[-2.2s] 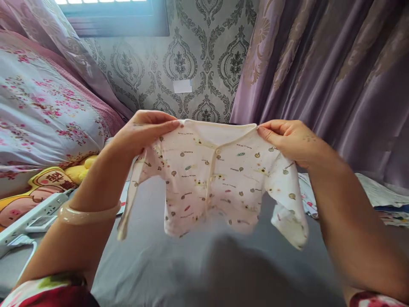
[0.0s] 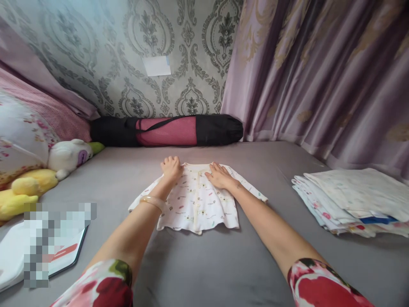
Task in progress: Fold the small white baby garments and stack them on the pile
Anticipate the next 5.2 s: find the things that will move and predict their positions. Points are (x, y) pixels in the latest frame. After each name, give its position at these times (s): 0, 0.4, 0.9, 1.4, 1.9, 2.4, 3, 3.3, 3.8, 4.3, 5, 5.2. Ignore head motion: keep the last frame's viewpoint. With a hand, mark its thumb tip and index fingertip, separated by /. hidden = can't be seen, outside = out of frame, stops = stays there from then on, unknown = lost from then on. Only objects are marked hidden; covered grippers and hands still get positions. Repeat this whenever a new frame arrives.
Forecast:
left hand: (183, 166)/(178, 163) (209, 177)/(211, 173) (225, 174)/(228, 171) (228, 176)/(229, 169) (228, 176)/(229, 169) (230, 176)/(229, 169) (228, 179)/(227, 170) (235, 182)/(229, 169) (229, 175)/(222, 166) (159, 180)/(157, 179) (154, 206)/(153, 194) (158, 200)/(156, 194)
right hand: (206, 172)/(209, 165) (249, 176)/(250, 180) (247, 185)/(249, 186) (265, 180)/(264, 171) (263, 179)/(262, 175) (274, 180)/(267, 178) (227, 177)/(226, 170) (235, 177)/(236, 172) (253, 179)/(255, 174) (241, 176)/(243, 169) (209, 170)/(216, 164) (206, 170)/(209, 161)

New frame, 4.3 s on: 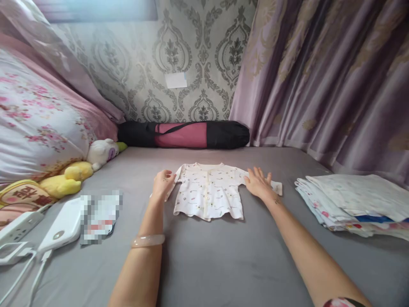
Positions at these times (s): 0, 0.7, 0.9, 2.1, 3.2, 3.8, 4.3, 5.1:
left hand: (174, 175)/(173, 174) (169, 197)/(168, 187) (173, 192)/(170, 187) unknown
right hand: (246, 176)/(248, 170) (217, 170)/(223, 165) (214, 169)/(217, 162) (181, 174)/(185, 166) (222, 180)/(219, 175) (235, 216)/(233, 205) (239, 213)/(229, 204) (247, 210)/(230, 203)

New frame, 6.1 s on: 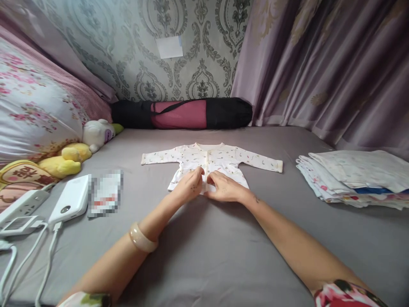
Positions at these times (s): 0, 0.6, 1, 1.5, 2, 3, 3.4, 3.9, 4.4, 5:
left hand: (197, 178)/(204, 176) (210, 195)/(206, 191) (208, 185)/(207, 189) (211, 184)/(214, 176) (212, 188)/(211, 174) (180, 167)/(176, 171) (177, 163)/(175, 166) (239, 192)/(238, 187) (246, 190)/(243, 191) (229, 170)/(228, 171)
right hand: (207, 193)/(209, 186) (212, 169)/(215, 175) (212, 169)/(214, 175) (218, 165)/(213, 167) (201, 155)/(207, 148) (185, 152)/(190, 146) (201, 146)/(200, 139) (245, 165)/(235, 160) (242, 161)/(234, 161) (232, 158)/(226, 154)

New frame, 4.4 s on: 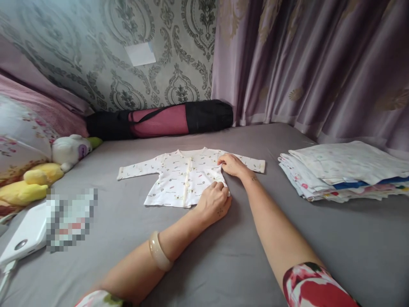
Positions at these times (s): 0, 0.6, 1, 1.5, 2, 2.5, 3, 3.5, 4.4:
left hand: (228, 196)/(225, 197) (209, 177)/(209, 177) (206, 180)/(202, 171) (210, 182)/(210, 173) (214, 161)/(216, 158) (221, 163)/(219, 153) (226, 166)/(221, 151) (209, 151)/(208, 148) (187, 157)/(192, 152)
right hand: (225, 165)/(217, 166) (213, 163)/(208, 159) (205, 169)/(205, 160) (252, 161)/(252, 159) (253, 152)/(254, 154) (253, 141)/(254, 141) (229, 133)/(232, 136) (218, 141)/(215, 140) (214, 157)/(212, 150)

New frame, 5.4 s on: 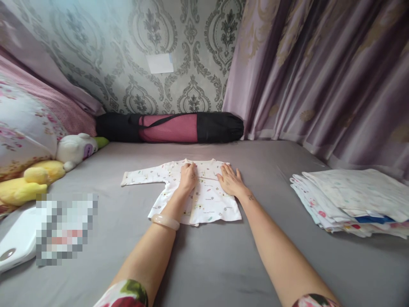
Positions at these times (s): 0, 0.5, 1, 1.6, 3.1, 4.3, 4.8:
left hand: (191, 175)/(196, 166) (194, 175)/(193, 171) (191, 197)/(188, 187) (184, 192)/(184, 194) (161, 177)/(166, 179) (130, 163)/(127, 163) (146, 151)/(147, 150)
right hand: (219, 175)/(221, 166) (219, 174)/(220, 166) (212, 170)/(220, 163) (186, 171)/(191, 161) (177, 171)/(183, 163) (162, 178)/(168, 165) (173, 161)/(174, 156)

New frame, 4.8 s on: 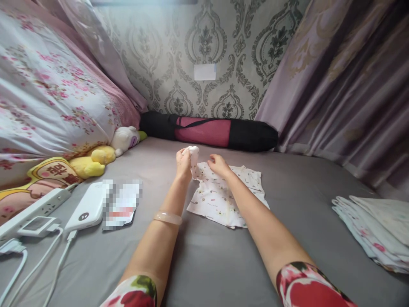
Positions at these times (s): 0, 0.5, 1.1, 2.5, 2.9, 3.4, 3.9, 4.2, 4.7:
left hand: (189, 149)/(188, 148) (203, 151)/(208, 150) (204, 169)/(202, 157) (218, 170)/(219, 164) (220, 173)/(216, 167) (224, 171)/(220, 164) (224, 171)/(219, 164) (220, 171)/(213, 165) (217, 170)/(210, 164)

